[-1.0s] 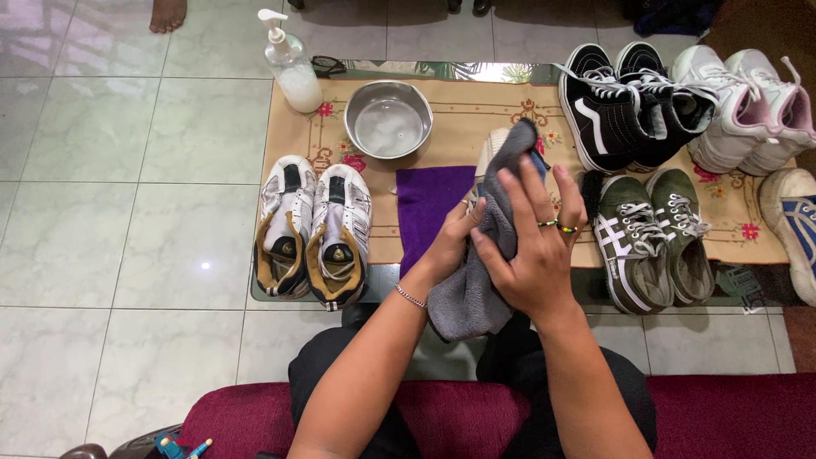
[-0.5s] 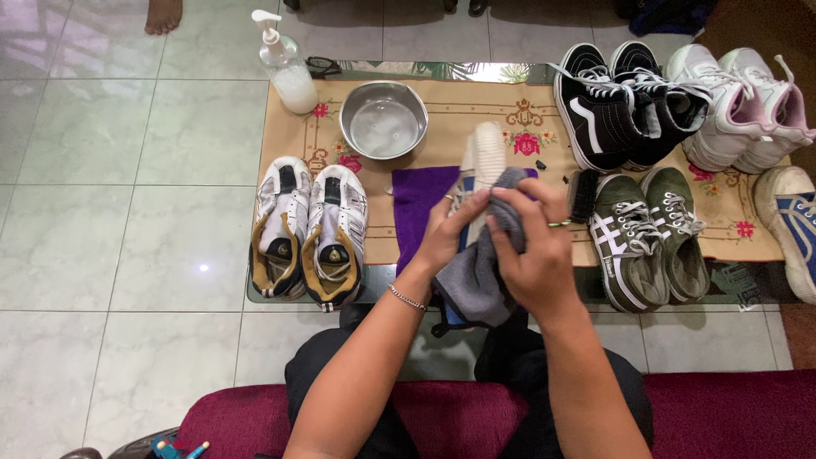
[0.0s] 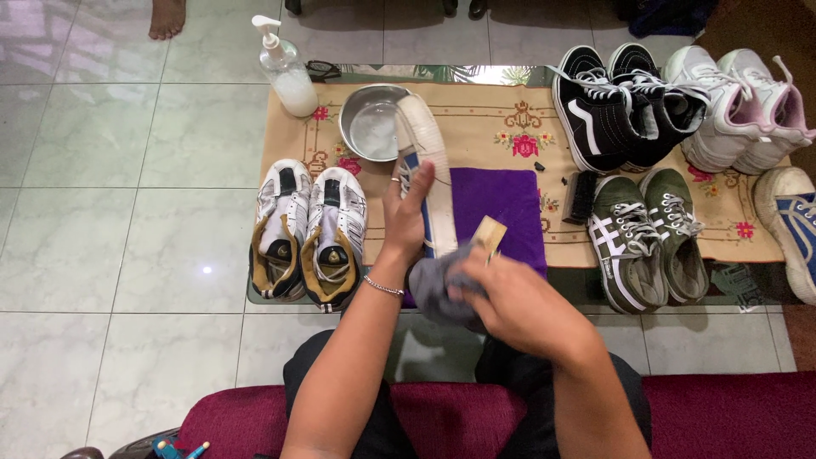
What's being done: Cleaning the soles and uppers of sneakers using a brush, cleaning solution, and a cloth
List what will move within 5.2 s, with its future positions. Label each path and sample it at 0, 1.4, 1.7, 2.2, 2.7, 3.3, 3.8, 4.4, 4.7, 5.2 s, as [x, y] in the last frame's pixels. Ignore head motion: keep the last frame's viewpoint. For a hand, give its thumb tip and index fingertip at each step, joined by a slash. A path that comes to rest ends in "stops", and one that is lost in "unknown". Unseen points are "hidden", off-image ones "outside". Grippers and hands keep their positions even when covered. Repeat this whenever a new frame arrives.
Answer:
blue and white sneaker: [427, 191] [472, 223] [437, 196] [479, 287] [515, 292] [476, 258] [401, 194] [461, 230] [468, 230] [504, 264]
gray cleaning cloth: [446, 283] [484, 235] [442, 303] [519, 193] [686, 216] [524, 194] [655, 211] [520, 199] [531, 196] [573, 184]
left hand: [429, 161]/[426, 153] [467, 184]/[472, 191] [430, 173]/[446, 175] [506, 253]/[509, 244] [500, 305]/[537, 255] [447, 217]/[491, 213] [347, 173]/[407, 145] [411, 196]/[458, 181] [421, 188]/[456, 175] [490, 206]/[528, 227]
right hand: [458, 294]/[455, 283] [493, 231]/[515, 183] [466, 313]/[455, 291] [509, 220]/[552, 166] [630, 194]/[633, 180] [537, 190]/[554, 168] [665, 195]/[694, 183] [512, 207]/[522, 180] [523, 215]/[538, 195] [572, 192]/[594, 183]

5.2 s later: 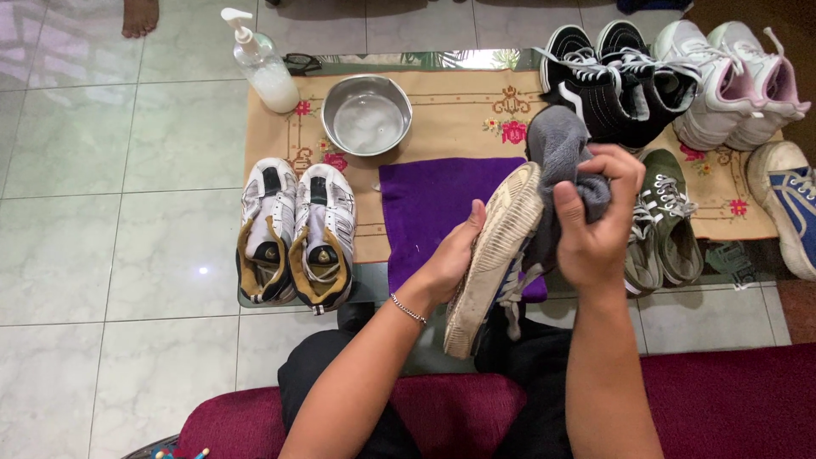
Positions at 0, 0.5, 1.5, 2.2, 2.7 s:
blue and white sneaker: [497, 259] [447, 226] [419, 214] [416, 217] [426, 226]
gray cleaning cloth: [564, 176] [479, 196] [658, 196] stops
wooden shoe brush: [477, 237] [477, 237] [477, 237] [470, 237] [502, 115]
left hand: [481, 201]/[520, 219] [412, 179]/[455, 192] [375, 167]/[413, 179] [378, 176]/[413, 178] [380, 194]/[408, 193]
right hand: [562, 185]/[585, 174] [451, 242]/[455, 225] [628, 177]/[638, 162] [466, 266]/[467, 216] [488, 156]/[525, 98]

